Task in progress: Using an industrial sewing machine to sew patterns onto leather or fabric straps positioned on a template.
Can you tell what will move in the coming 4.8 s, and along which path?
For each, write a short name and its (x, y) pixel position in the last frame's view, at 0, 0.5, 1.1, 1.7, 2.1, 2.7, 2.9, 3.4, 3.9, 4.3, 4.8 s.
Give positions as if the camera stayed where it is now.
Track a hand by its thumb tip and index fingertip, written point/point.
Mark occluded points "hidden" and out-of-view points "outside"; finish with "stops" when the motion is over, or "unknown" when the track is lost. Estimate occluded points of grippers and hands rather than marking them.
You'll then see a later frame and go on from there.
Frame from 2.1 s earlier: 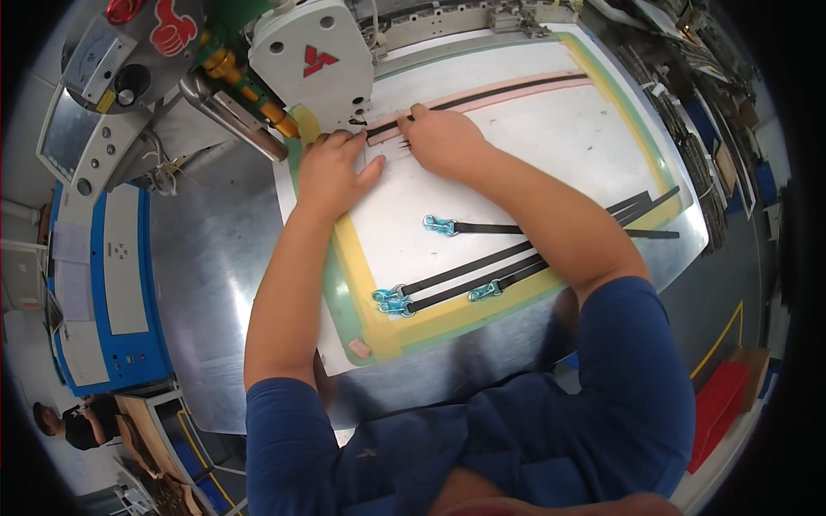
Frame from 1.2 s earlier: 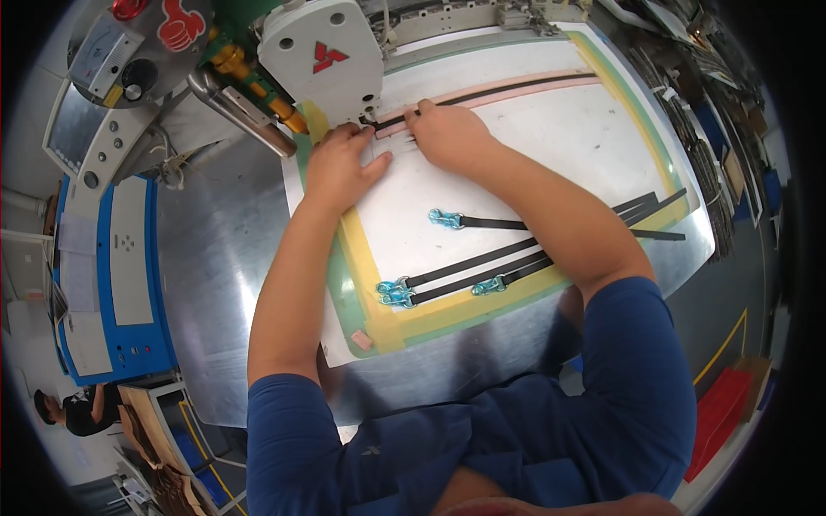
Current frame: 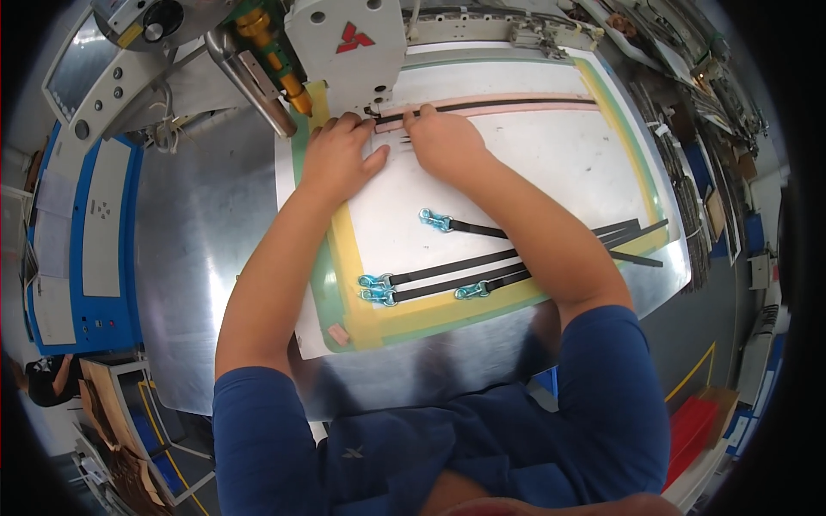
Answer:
black strap with blue clasp: (470, 104) (470, 104) (454, 107) (466, 105) (471, 107) (476, 105) (477, 105) (469, 104) (445, 106) (428, 109) (415, 110)
small black thread snips: (408, 139) (405, 139) (429, 134) (454, 129) hidden hidden hidden hidden hidden hidden hidden
left hand: (381, 150)/(370, 123) (382, 151)/(374, 124) (382, 152)/(375, 126) (424, 147)/(407, 117) (431, 146)/(409, 116) (472, 141)/(446, 110) (486, 140)/(461, 109) (487, 136)/(460, 108) (491, 135)/(465, 108) (503, 134)/(478, 106) (506, 137)/(481, 107)
right hand: (424, 138)/(419, 121) (421, 136)/(419, 123) (474, 126)/(453, 114) (467, 127)/(452, 115) (503, 124)/(485, 113) (516, 122)/(500, 110) (518, 122)/(503, 110) (566, 118)/(545, 104) (552, 118)/(532, 103) (536, 117)/(518, 106) (539, 118)/(519, 106)

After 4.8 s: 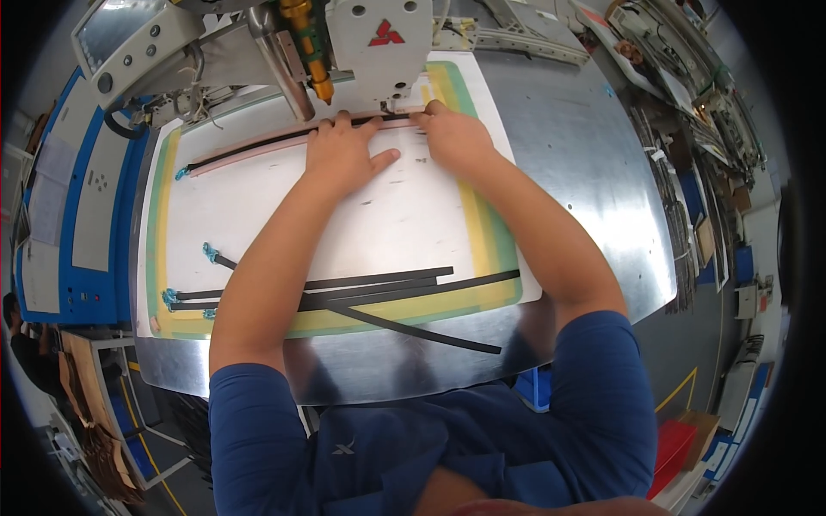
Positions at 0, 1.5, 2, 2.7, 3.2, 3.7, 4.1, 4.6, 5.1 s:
black strap with blue clasp: (297, 133) (329, 127) (330, 126) (321, 129) (329, 126) (392, 116) (447, 113) (489, 111) (484, 110)
black strap with blue clasp: (341, 310) (341, 310) (341, 310) (341, 310) (341, 310) (446, 264) (472, 219) (510, 224) (503, 225)
small black thread snips: hidden (460, 126) (450, 118) (457, 124) (464, 124) (422, 246) (420, 236) (435, 226) (431, 165)
left hand: (391, 156)/(372, 124) (226, 181)/(223, 155) (229, 179)/(225, 152) (229, 176)/(213, 155) (239, 172)/(220, 152) (312, 160)/(292, 138) (369, 161)/(359, 132) (408, 151)/(394, 115) (388, 143)/(381, 111)
right hand: (438, 133)/(420, 121) (466, 135)/(455, 116) (460, 127)/(453, 114) (463, 129)/(454, 112) (470, 130)/(461, 116) (424, 258)/(421, 239) (426, 247)/(424, 235) (430, 242)/(444, 229) (435, 169)/(433, 167)

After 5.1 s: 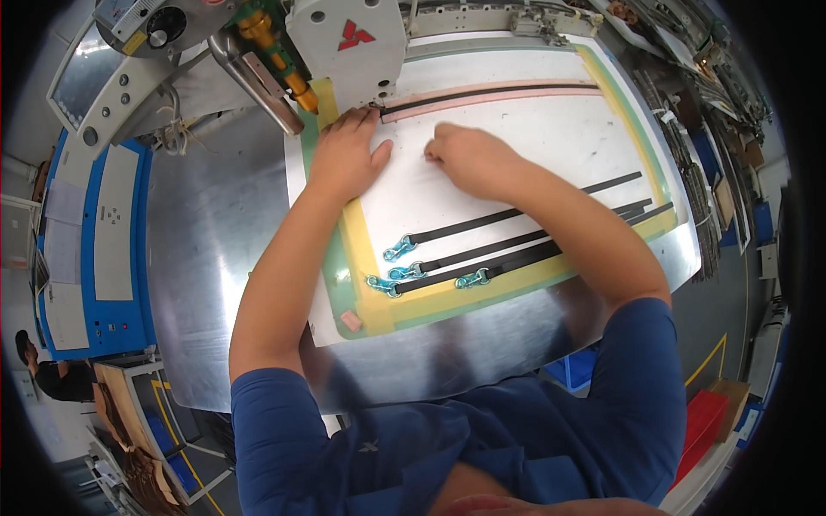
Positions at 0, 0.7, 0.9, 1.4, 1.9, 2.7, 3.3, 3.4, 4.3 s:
black strap with blue clasp: (478, 92) (474, 94) (473, 93) (473, 95) (472, 94) (471, 95) (464, 95) stops
small black thread snips: (430, 157) (414, 129) (413, 128) (415, 128) (414, 127) (448, 113) (438, 120) (445, 117) (485, 110)
left hand: (383, 141)/(371, 110) (385, 145)/(372, 115) (385, 145)/(372, 114) (388, 144)/(373, 114) (388, 144)/(373, 114) (386, 144)/(372, 113) (399, 141)/(381, 121) (401, 140)/(383, 121) (446, 131)/(422, 108)
right hand: (434, 161)/(433, 160) (426, 124)/(409, 113) (425, 126)/(407, 111) (427, 127)/(408, 112) (428, 125)/(410, 114) (461, 114)/(440, 104) (457, 119)/(435, 108) (464, 116)/(441, 106) (502, 111)/(481, 99)

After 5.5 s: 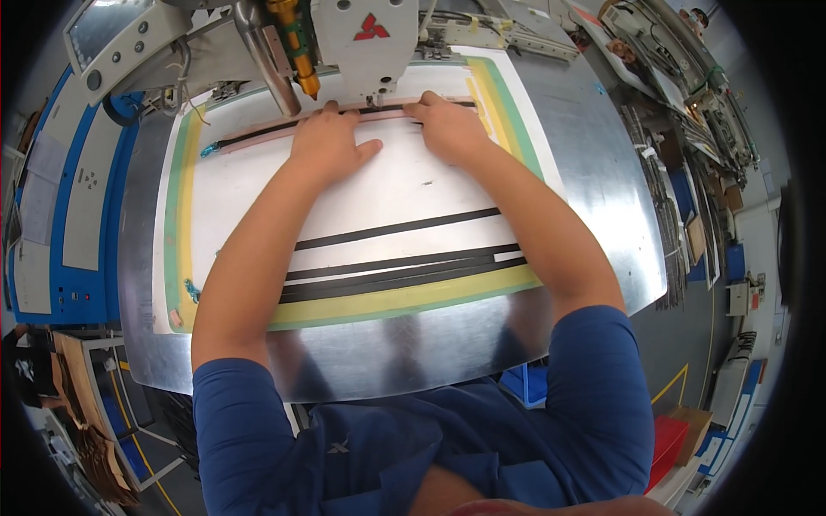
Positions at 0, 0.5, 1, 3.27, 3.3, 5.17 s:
black strap with blue clasp: (338, 114) (312, 118) (296, 122) (231, 231) (232, 233) (711, 220)
small black thread snips: (418, 123) (435, 119) (417, 121) (406, 131) (401, 132) hidden
left hand: (371, 145)/(348, 121) (364, 146)/(345, 118) (369, 144)/(348, 118) (130, 316)/(145, 317) (132, 319)/(145, 319) (265, 266)/(268, 227)
right hand: (431, 122)/(410, 111) (448, 121)/(426, 108) (432, 121)/(410, 110) (405, 142)/(398, 124) (403, 143)/(395, 125) unknown

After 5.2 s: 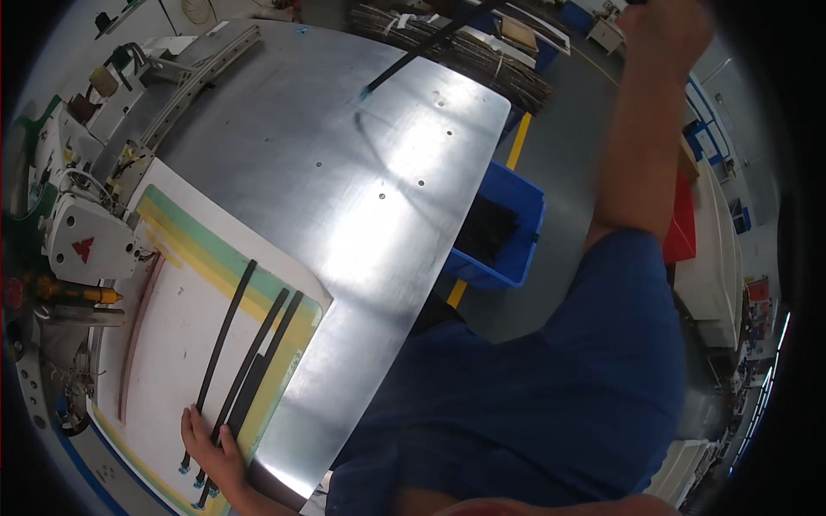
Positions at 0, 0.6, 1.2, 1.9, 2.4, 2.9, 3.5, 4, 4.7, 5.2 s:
black strap with blue clasp: (462, 22) (561, 138) hidden hidden hidden hidden hidden hidden hidden hidden
black strap with blue clasp: (213, 361) (208, 367) (227, 363) (205, 355) (210, 377) (207, 332) (169, 289) (157, 283) (160, 269) (158, 267)
small black thread snips: hidden (613, 98) (535, 152) (223, 370) (204, 412) (188, 386) (154, 345) hidden hidden hidden
left hand: (219, 431)/(192, 408) (193, 444)/(178, 431) (197, 463)/(185, 455) (213, 436)/(187, 420) (187, 440)/(187, 437) (153, 389)/(148, 379) (142, 368)/(132, 360) (141, 361)/(131, 350) stops

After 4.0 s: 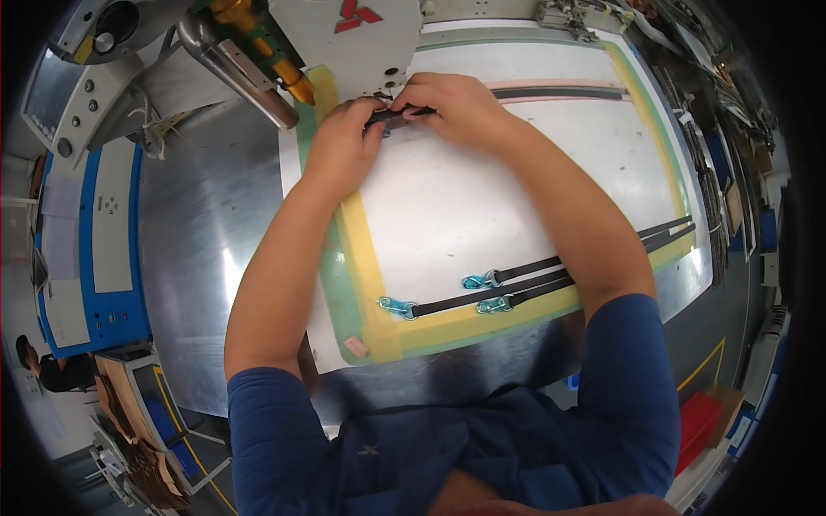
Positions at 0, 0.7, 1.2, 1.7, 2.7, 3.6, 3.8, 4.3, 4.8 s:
black strap with blue clasp: (498, 94) (508, 87) (511, 85) (513, 85) (515, 88) (506, 89) (507, 90) (512, 86) (506, 89)
left hand: (381, 127)/(379, 105) (378, 128)/(387, 110) (378, 129)/(390, 110) (378, 128)/(393, 109) (392, 132)/(403, 108) (394, 136)/(399, 105) (393, 137)/(397, 107) (400, 133)/(404, 101) (387, 136)/(397, 115)
right hand: (415, 113)/(401, 107) (448, 102)/(422, 102) (447, 101)/(423, 103) (451, 101)/(416, 103) (450, 105)/(421, 107) (621, 110)/(597, 90) (644, 113)/(625, 94) (648, 110)/(637, 93) (448, 119)/(437, 108)

